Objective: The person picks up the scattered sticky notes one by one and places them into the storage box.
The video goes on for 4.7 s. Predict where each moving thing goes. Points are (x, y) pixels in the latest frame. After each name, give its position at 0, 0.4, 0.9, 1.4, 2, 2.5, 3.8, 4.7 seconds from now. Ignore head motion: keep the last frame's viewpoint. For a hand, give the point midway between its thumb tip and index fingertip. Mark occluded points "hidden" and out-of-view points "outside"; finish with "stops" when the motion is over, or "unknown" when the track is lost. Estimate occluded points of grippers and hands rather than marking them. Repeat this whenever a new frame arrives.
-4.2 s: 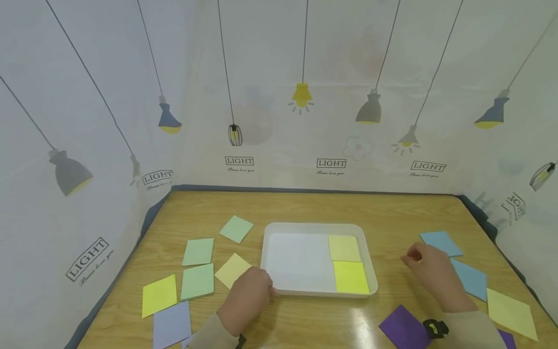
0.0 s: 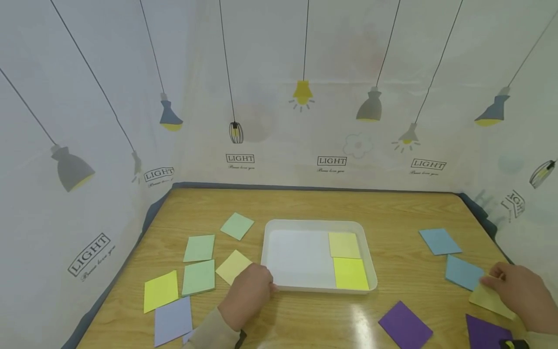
pale yellow sticky note pad: (493, 299) (483, 289) (467, 280) (452, 274) (433, 268) (415, 258) (377, 248) (351, 248)
right hand: (476, 277) (466, 268) (449, 259) (437, 255) (421, 250) (404, 243) (366, 234) (341, 236)

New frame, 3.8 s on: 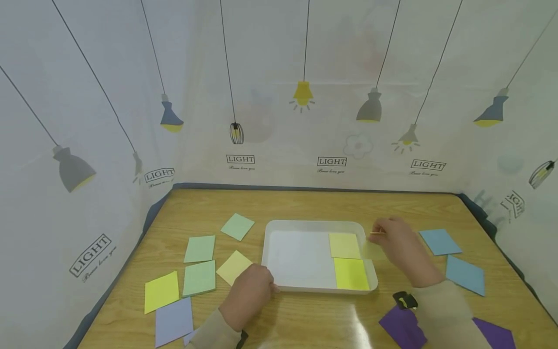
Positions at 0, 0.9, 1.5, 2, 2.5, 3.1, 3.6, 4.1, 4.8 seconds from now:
pale yellow sticky note pad: (378, 248) (352, 248) (349, 250) (347, 248) stops
right hand: (366, 235) (342, 236) (339, 238) (337, 234) (334, 231) (333, 231) (334, 231) (337, 227) (336, 227)

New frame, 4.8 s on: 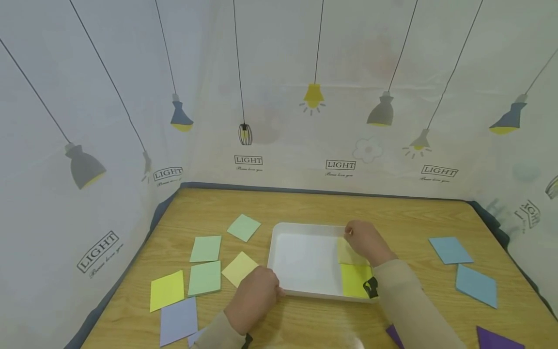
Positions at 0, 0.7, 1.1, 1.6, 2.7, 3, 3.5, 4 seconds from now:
right hand: (344, 231) (347, 234) (357, 236) (363, 239) (407, 251) (418, 254) (441, 262) (454, 268)

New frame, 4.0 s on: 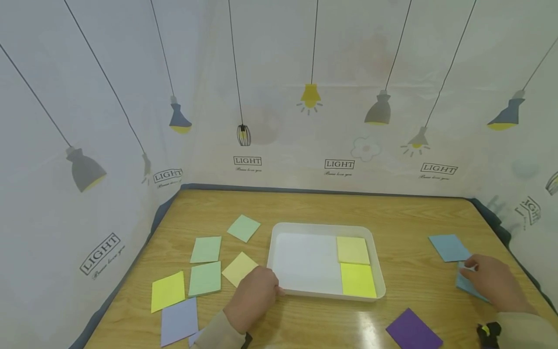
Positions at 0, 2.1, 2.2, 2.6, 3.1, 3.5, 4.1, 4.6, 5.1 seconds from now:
light blue sticky note pad: (475, 283) (475, 284) (475, 284) (471, 278) (465, 271) (458, 268) (437, 261) (424, 258) (419, 255)
right hand: (455, 266) (464, 266) (464, 265) (465, 260) (458, 254) (452, 251) (431, 245) (420, 242) (414, 241)

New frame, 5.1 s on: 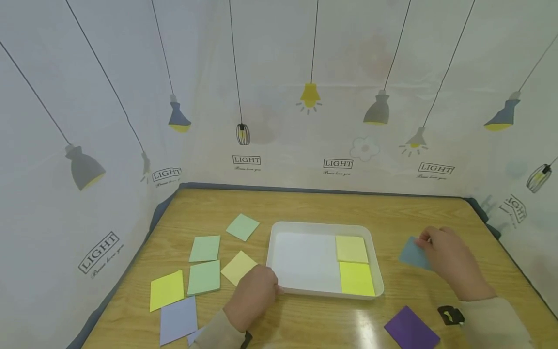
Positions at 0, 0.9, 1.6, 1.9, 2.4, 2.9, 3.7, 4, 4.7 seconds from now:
light blue sticky note pad: (417, 253) (387, 250) (366, 249) (361, 249) (347, 252) (336, 257) (329, 264) (327, 267) (326, 270)
right hand: (412, 240) (382, 239) (362, 237) (358, 237) (344, 240) (332, 245) (323, 249) stops

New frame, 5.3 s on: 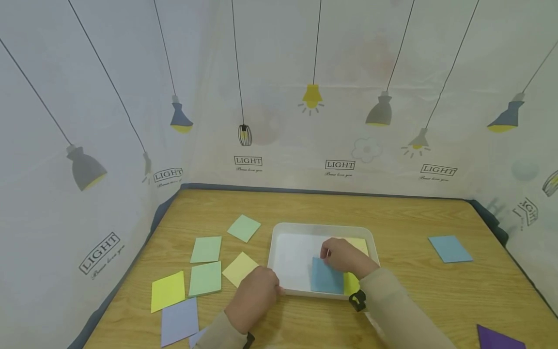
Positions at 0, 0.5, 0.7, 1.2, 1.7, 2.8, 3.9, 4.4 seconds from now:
right hand: (323, 256) (323, 259) (323, 260) (321, 261) (323, 259) (340, 252) (364, 247) (378, 243)

